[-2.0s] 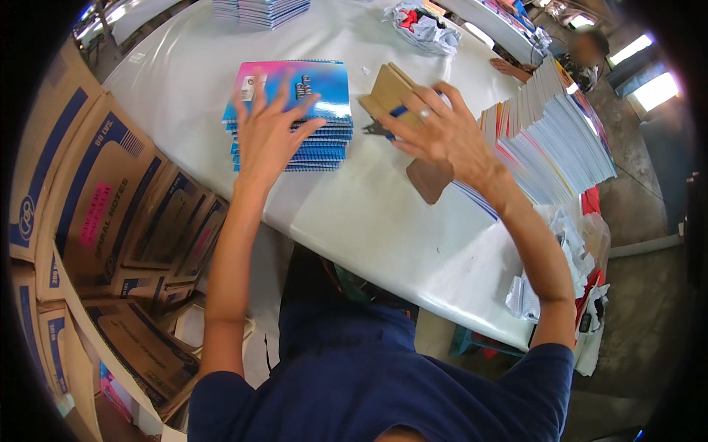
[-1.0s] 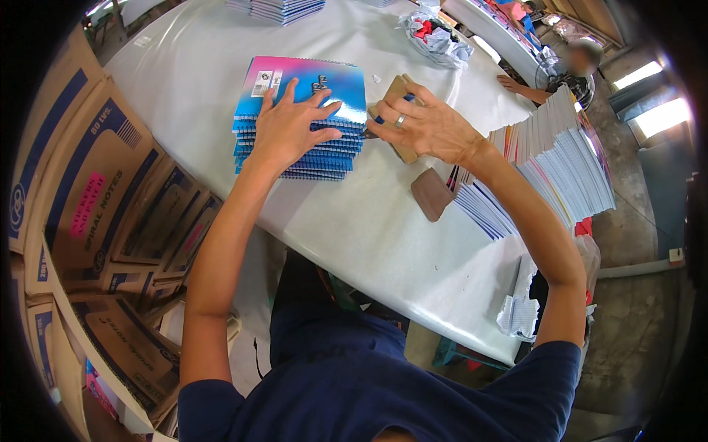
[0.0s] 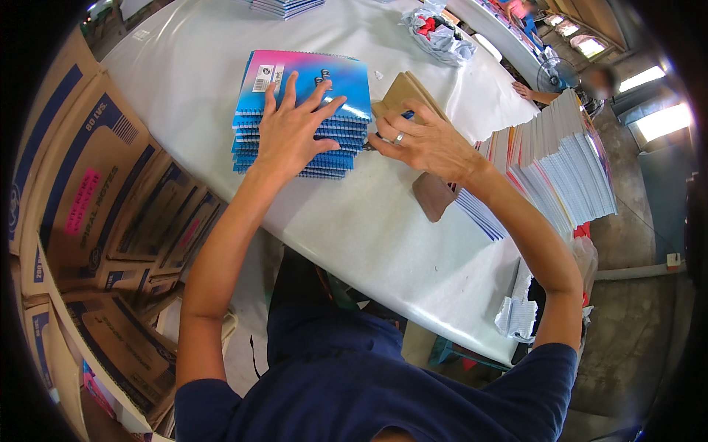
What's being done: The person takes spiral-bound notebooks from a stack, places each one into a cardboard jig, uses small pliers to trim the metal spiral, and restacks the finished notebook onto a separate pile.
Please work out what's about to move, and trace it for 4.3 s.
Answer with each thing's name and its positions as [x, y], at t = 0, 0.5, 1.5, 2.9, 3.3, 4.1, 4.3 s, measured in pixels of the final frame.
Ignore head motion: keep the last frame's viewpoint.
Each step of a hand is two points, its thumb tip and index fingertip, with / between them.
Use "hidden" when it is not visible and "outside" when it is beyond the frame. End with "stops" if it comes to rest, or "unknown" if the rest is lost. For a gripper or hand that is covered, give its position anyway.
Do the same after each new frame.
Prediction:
blue-handled pliers: [376, 143] [375, 148] [361, 155] [363, 169] [354, 174] hidden hidden
left hand: [332, 144]/[344, 98] [329, 148]/[345, 96] [327, 155]/[347, 99] [323, 175]/[346, 119] [322, 175]/[345, 119] [319, 177]/[344, 123] [317, 171]/[338, 118]
right hand: [404, 146]/[380, 137] [400, 151]/[380, 140] [396, 172]/[389, 161] [386, 174]/[370, 164] [383, 187]/[376, 182] [375, 187]/[365, 176] [367, 186]/[356, 173]

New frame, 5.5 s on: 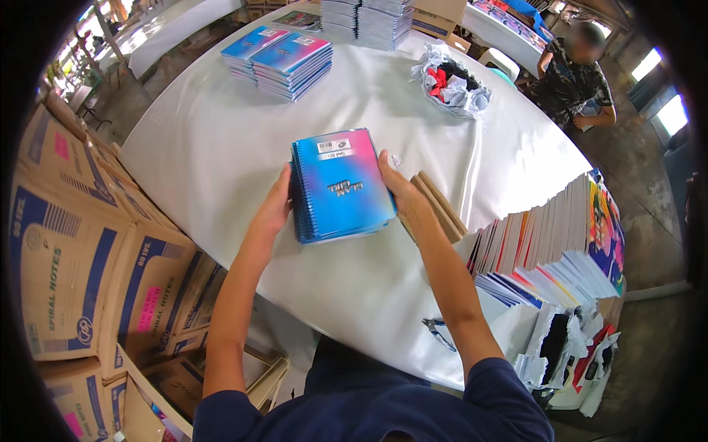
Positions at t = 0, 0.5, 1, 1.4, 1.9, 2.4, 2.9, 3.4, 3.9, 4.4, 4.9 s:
stack of blue and pink spiral notebooks: [341, 185] [342, 169] [351, 102] [344, 86] [343, 79] stops
blue-handled pliers: [438, 330] [438, 330] [438, 330] [438, 330] [438, 330] [446, 330] [510, 328] [534, 373] stops
cardboard jig: [438, 208] [438, 208] [438, 208] [438, 208] [438, 208] [437, 222] [456, 309] [509, 390] stops
Glam Girl notebook: [605, 232] [605, 232] [605, 232] [605, 232] [605, 232] [605, 232] [605, 232] [604, 236] [597, 316] [488, 320] [459, 307]
left hand: [286, 162]/[303, 169] [320, 125]/[335, 140] [344, 68]/[346, 86] [333, 62]/[327, 43] [367, 144]/[371, 119] [425, 205]/[424, 201] [406, 279]/[407, 270] [477, 307]/[481, 290] [574, 303]/[581, 252] [469, 317]/[472, 278] [442, 321]/[436, 262]
right hand: [381, 147]/[356, 167] [374, 159]/[371, 166] [375, 91]/[372, 103] [365, 78]/[363, 92] [364, 234]/[367, 214] [434, 340]/[446, 320] [496, 334]/[509, 325] [614, 243]/[611, 252] [595, 324]/[600, 327] [487, 339]/[499, 330] [485, 338]/[500, 322]

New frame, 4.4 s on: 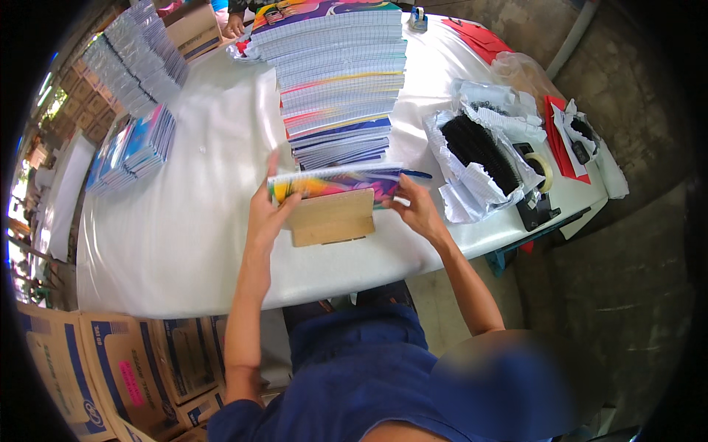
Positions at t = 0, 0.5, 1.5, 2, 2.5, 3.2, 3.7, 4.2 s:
brown rubber pad: [290, 188] [290, 188] [290, 188] [290, 188] [290, 188] [315, 185] [375, 169] [366, 164]
Glam Girl notebook: [337, 183] [310, 199] [287, 202] [284, 203] [291, 206] [294, 203] [305, 198] [306, 197]
black spiral coil: hidden hidden [403, 166] [392, 178] [377, 200] [391, 200] [391, 183] [370, 182]
left hand: [305, 195]/[283, 166] [285, 222]/[248, 184] [364, 189]/[358, 146] [364, 190]/[363, 158] [373, 210]/[377, 172] [384, 215]/[388, 165] [359, 202]/[345, 141] [342, 199]/[322, 139]
right hand: [381, 204]/[382, 185] [370, 204]/[364, 176] [395, 173]/[387, 159] [386, 187]/[380, 179] [387, 204]/[384, 199] [339, 203]/[321, 186] [411, 168]/[385, 170] [390, 165]/[376, 173]

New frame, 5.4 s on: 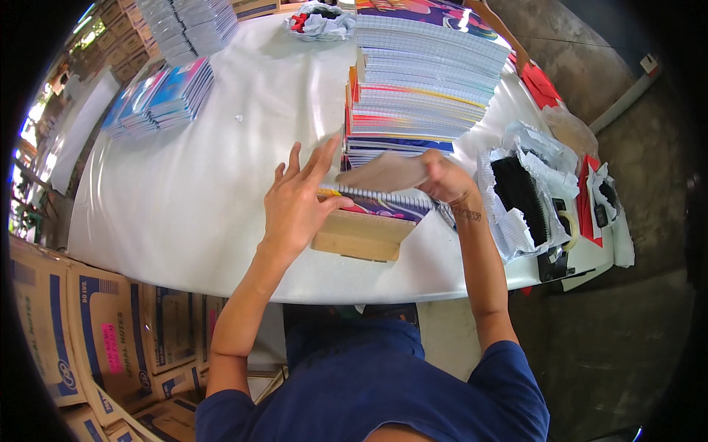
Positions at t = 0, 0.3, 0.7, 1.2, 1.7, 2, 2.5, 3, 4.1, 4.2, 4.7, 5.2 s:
blue-handled pliers: [445, 213] [445, 213] [445, 213] [445, 213] [445, 213] [445, 213] [445, 213] [445, 213] [395, 274] [394, 274] [450, 229] [451, 228]
brown rubber pad: [384, 173] [356, 180] [358, 195] [363, 195] [375, 166] [360, 184] [343, 168] hidden [422, 203] stops
Glam Girl notebook: [363, 202] [358, 201] [323, 190] [326, 190] [359, 200] [359, 199] [359, 199] [351, 190] [358, 203] [358, 203] [240, 147] [219, 180]
black spiral coil: [385, 198] [371, 197] [373, 196] [377, 195] [380, 194] [364, 191] [360, 191] [355, 176] [399, 215] [399, 215] [234, 137] [246, 165]
left hand: [346, 204]/[338, 134] [336, 196]/[288, 140] [329, 188]/[303, 150] [325, 189]/[299, 151] [334, 195]/[290, 149] [330, 196]/[288, 151] [313, 190]/[281, 153] [294, 155]/[308, 142] [375, 243]/[381, 206] [374, 243]/[380, 205] [221, 173]/[209, 138] [259, 194]/[252, 163]
right hand: [413, 166]/[400, 188] [382, 179]/[373, 184] [391, 228]/[362, 187] [391, 238]/[370, 199] [418, 151]/[387, 169] [388, 179]/[380, 187] [362, 178]/[362, 184] [420, 198]/[415, 193] [396, 289]/[396, 262] [395, 290]/[393, 265] [464, 210]/[462, 201] [476, 27]/[493, 44]

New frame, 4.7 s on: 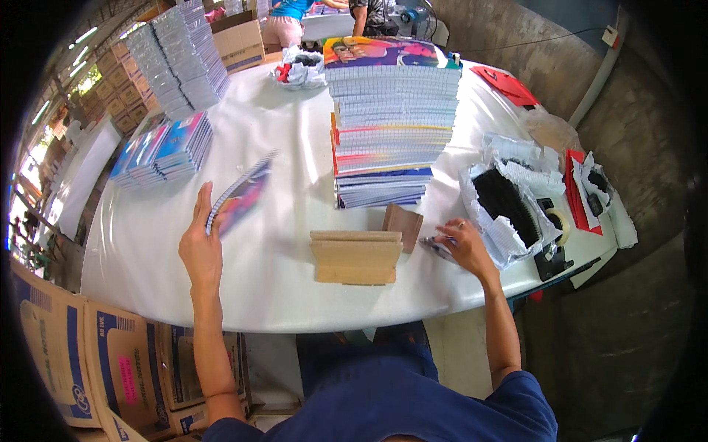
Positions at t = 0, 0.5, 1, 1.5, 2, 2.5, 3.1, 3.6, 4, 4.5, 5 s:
brown rubber pad: [403, 227] [403, 227] [403, 227] [403, 227] [403, 227] [403, 227] [403, 227] [403, 227] [403, 227] [403, 227] [388, 223]
Glam Girl notebook: [241, 196] [225, 227] stops
Glam Girl notebook: [392, 52] [390, 53] [375, 127] [355, 235] [350, 240] [326, 249] [353, 245] [331, 247] [330, 253] stops
black spiral coil: [234, 187] [248, 212] [249, 217] stops
black spiral coil: hidden hidden hidden hidden hidden hidden [482, 160] [462, 190] [417, 242] [402, 249] [425, 268]
left hand: [226, 219]/[214, 189] [262, 238]/[253, 210] [310, 153]/[294, 115] [333, 249]/[308, 203] [326, 272]/[321, 234] [287, 269]/[292, 226] [354, 243]/[348, 186] [383, 247]/[385, 213] [383, 252]/[388, 226] [383, 258]/[390, 226] [398, 271]/[408, 235]
right hand: [450, 226]/[448, 219] [428, 55]/[448, 67] [451, 153]/[471, 156] [408, 270]/[401, 237] [477, 197]/[477, 193] [475, 193]/[480, 189] [481, 163]/[477, 155] [461, 200]/[453, 186] [404, 249]/[400, 236] [406, 258]/[400, 246] [396, 240]/[391, 225]

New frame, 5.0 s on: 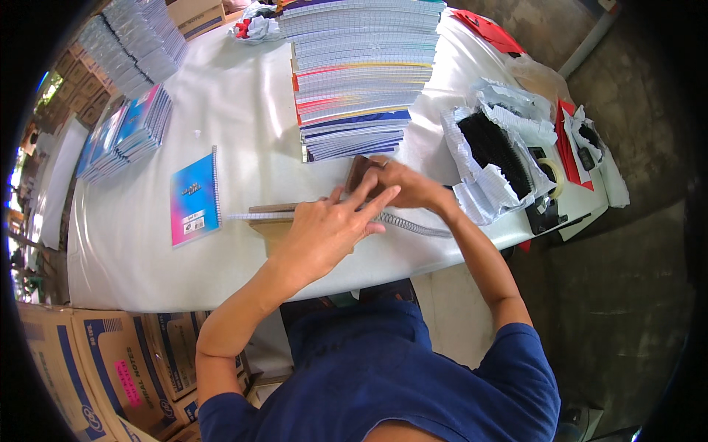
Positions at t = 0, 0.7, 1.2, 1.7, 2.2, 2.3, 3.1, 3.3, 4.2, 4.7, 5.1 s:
blue-handled pliers: [420, 197] [420, 197] [420, 197] [420, 197] [420, 197] [420, 197] hidden hidden [416, 194] [340, 245] [336, 245]
brown rubber pad: [363, 175] [375, 170] [370, 179] [353, 169] [323, 181] [312, 177] [276, 182] [259, 187] [356, 184] stops
Glam Girl notebook: [293, 215] [297, 212] [298, 213] [305, 212] [302, 212] [303, 208] [301, 205] [299, 205] [271, 203] [269, 199] [267, 198]
black spiral coil: [407, 224] [386, 195] [386, 203] [366, 194] [346, 198] [342, 191] [302, 197] [298, 199] [318, 207] [312, 194] [311, 193]
left hand: [376, 229]/[384, 187] [352, 215]/[343, 139] [338, 218]/[319, 143] [323, 215]/[297, 141] [294, 215]/[265, 149] [289, 213]/[256, 147] [262, 205]/[220, 172] [260, 205]/[220, 173] [316, 251]/[304, 209] [316, 231]/[299, 197] [304, 233]/[297, 195]
right hand: [373, 192]/[366, 176] [403, 168]/[367, 165] [381, 192]/[354, 183] [357, 173]/[328, 176] [325, 186]/[312, 180] [318, 171]/[307, 171] [283, 172]/[277, 174] [265, 180]/[263, 179] [421, 208]/[419, 182] [348, 260]/[332, 235] [349, 259]/[330, 234]

